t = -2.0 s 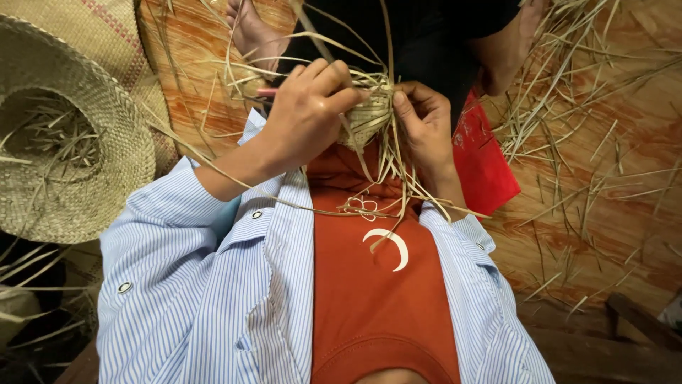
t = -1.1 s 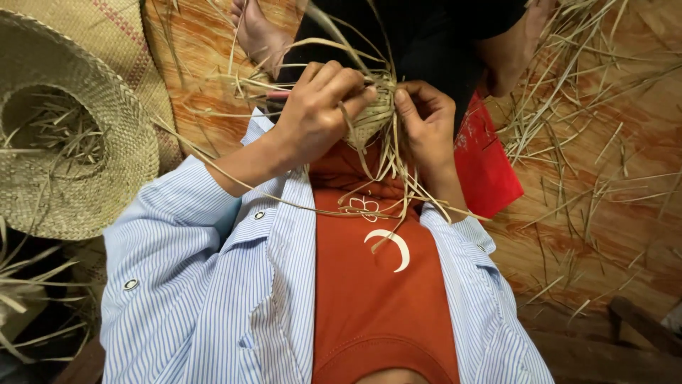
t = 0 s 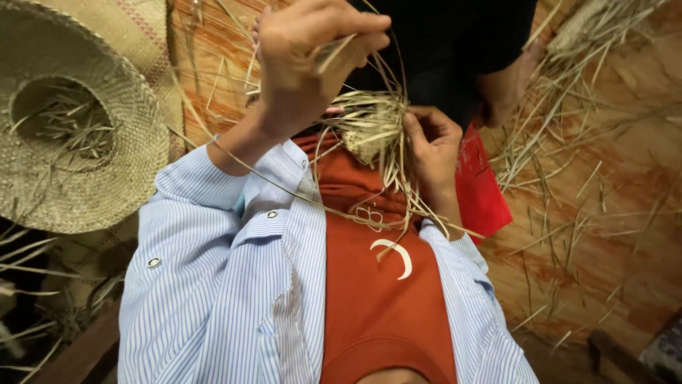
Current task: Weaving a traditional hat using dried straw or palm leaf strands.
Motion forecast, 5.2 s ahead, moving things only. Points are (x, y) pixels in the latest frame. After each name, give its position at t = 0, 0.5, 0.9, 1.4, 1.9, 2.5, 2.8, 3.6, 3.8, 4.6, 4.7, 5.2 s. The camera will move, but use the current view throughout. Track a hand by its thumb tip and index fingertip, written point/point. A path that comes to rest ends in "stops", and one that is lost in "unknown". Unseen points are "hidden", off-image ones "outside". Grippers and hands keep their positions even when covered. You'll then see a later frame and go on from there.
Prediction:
small unfinished woven straw hat: (374, 128) (375, 141) (377, 131) (377, 127) (373, 126) (377, 129) (384, 126) (386, 127) (383, 134) (395, 133) (391, 134) (381, 146)
left hand: (385, 47)/(389, 33) (440, 89)/(433, 40) (355, 111)/(354, 110) (361, 110)/(366, 104) (348, 110)/(360, 105) (348, 103)/(354, 97) (361, 116)/(361, 105) (364, 122)/(357, 117) (355, 124)/(354, 122) (374, 113)/(379, 105) (392, 99)/(405, 89) (415, 126)/(421, 122)
right hand: (405, 117)/(406, 112) (445, 67)/(452, 67) (478, 118)/(490, 112) (431, 117)/(431, 117) (436, 118)/(438, 121) (435, 115)/(431, 116) (427, 110)/(427, 112) (407, 135)/(443, 64) (400, 124)/(412, 85) (428, 103)/(433, 101) (425, 105)/(429, 105) (433, 110)/(433, 117)

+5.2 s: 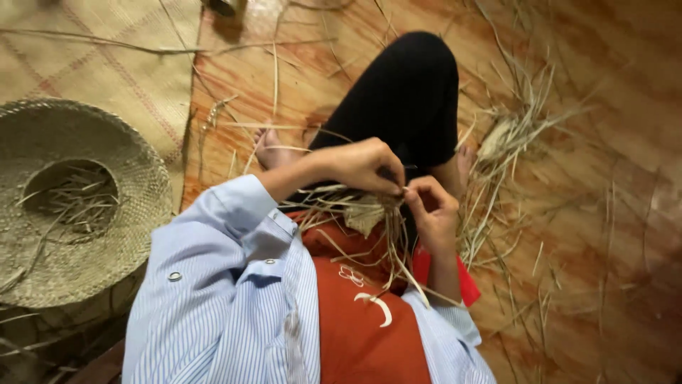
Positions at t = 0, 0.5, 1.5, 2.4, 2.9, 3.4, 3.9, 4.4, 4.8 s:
small unfinished woven straw hat: (368, 212) (366, 208) (368, 205) (366, 199) (387, 193) (368, 187) (363, 191) (366, 189) (364, 194)
left hand: (393, 197)/(397, 195) (399, 184)/(400, 181) (401, 188)/(414, 158) (374, 188)/(367, 171) (393, 195)/(396, 169) (374, 160)/(378, 148) (365, 178)/(361, 173) (356, 182)/(358, 187) (356, 173)/(366, 172)
right hand: (405, 187)/(406, 192) (405, 189)/(408, 194) (408, 192)/(415, 170) (380, 199)/(387, 183) (397, 196)/(401, 178) (378, 179)/(385, 164) (375, 194)/(381, 181) stops

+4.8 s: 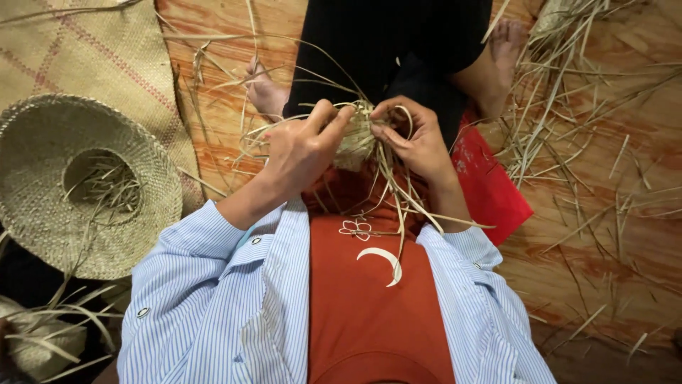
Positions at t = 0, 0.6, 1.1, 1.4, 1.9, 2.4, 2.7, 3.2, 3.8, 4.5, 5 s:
small unfinished woven straw hat: (357, 139) (354, 138) (353, 138) (353, 132) (349, 135) (349, 144) (359, 150) (361, 141) (367, 137) (352, 80) outside
small pink-handled tool: hidden hidden hidden hidden (268, 138) (272, 138) (288, 130) (296, 119) (293, 122) (255, 85) hidden
left hand: (338, 116)/(349, 111) (314, 139)/(308, 132) (275, 144)/(271, 136) (309, 127)/(312, 108) (329, 117)/(333, 112) (330, 116)/(330, 120) (340, 118)/(341, 121) (357, 114)/(352, 112) (352, 125)/(352, 118) (336, 71)/(336, 53) outside
right hand: (371, 129)/(374, 116) (374, 127)/(382, 115) (373, 126)/(383, 111) (371, 124)/(379, 108) (367, 120)/(376, 110) (358, 127)/(367, 116) (367, 125)/(373, 119) (376, 116)/(378, 117) (394, 113)/(392, 110) (388, 79)/(385, 68) outside

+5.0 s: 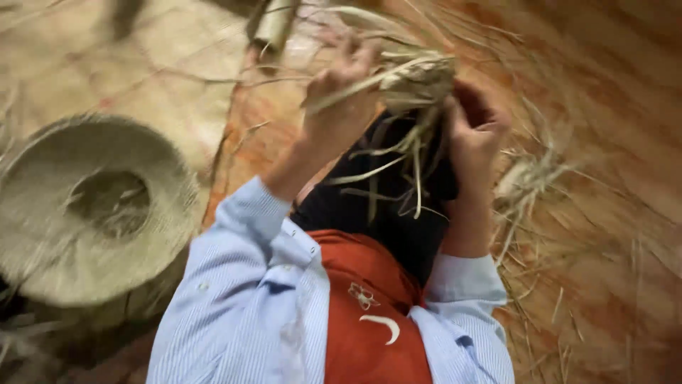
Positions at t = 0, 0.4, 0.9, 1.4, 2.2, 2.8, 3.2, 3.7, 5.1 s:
small unfinished woven straw hat: (417, 85) (409, 165) (385, 225) (389, 227) (396, 225) (438, 174) (436, 167) (432, 170) (411, 196)
left hand: (381, 72)/(378, 62) (410, 158)/(414, 151) (376, 209)/(373, 210) (379, 209)/(385, 206) (388, 210)/(388, 209) (429, 195)/(431, 190) (432, 194)/(429, 183) (428, 200)/(427, 189) (427, 199)/(421, 189)
right hand: (442, 102)/(453, 85) (425, 167)/(435, 151) (407, 228)/(408, 218) (411, 225)/(409, 220) (410, 227)/(411, 229) (453, 192)/(446, 197) (440, 191)/(441, 188) (440, 191)/(440, 192) (427, 201)/(432, 207)

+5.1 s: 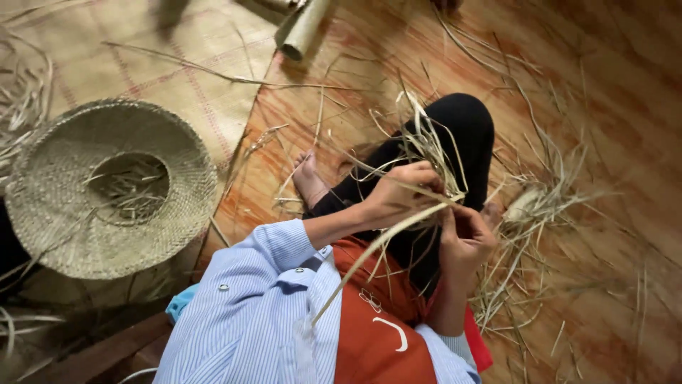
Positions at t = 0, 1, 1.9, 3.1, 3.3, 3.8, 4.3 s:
small unfinished woven straw hat: (428, 198) (417, 183) (464, 249) (421, 221) (423, 218) (440, 224) (443, 223)
left hand: (445, 203)/(440, 192) (399, 146)/(391, 144) (382, 182)/(372, 182) (412, 247)/(413, 205) (417, 244)/(413, 201) (426, 253)/(417, 206) (425, 247)/(408, 214)
right hand: (444, 205)/(448, 210) (428, 201)/(436, 209) (462, 242)/(473, 229) (452, 230)/(440, 239) (451, 229)/(446, 231) (461, 231)/(464, 234) (475, 236)/(473, 237)

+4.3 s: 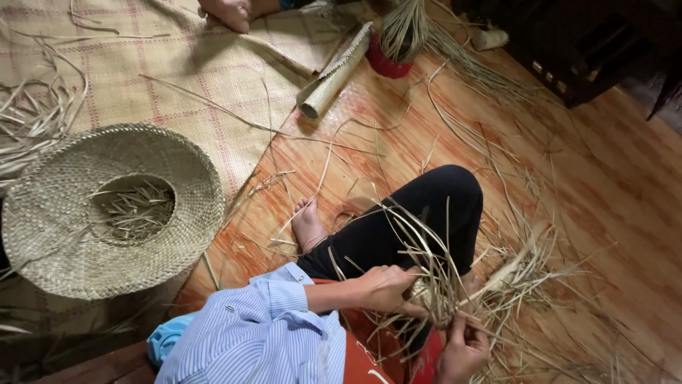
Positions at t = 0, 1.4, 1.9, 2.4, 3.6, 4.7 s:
small unfinished woven straw hat: (437, 295) (458, 309) (472, 364) (489, 328) (449, 294) (415, 194)
left hand: (423, 315)/(409, 280) (430, 348)/(455, 294) (437, 355)/(458, 310) (426, 336)/(444, 290) (412, 311)/(428, 276) (393, 225)/(395, 197)

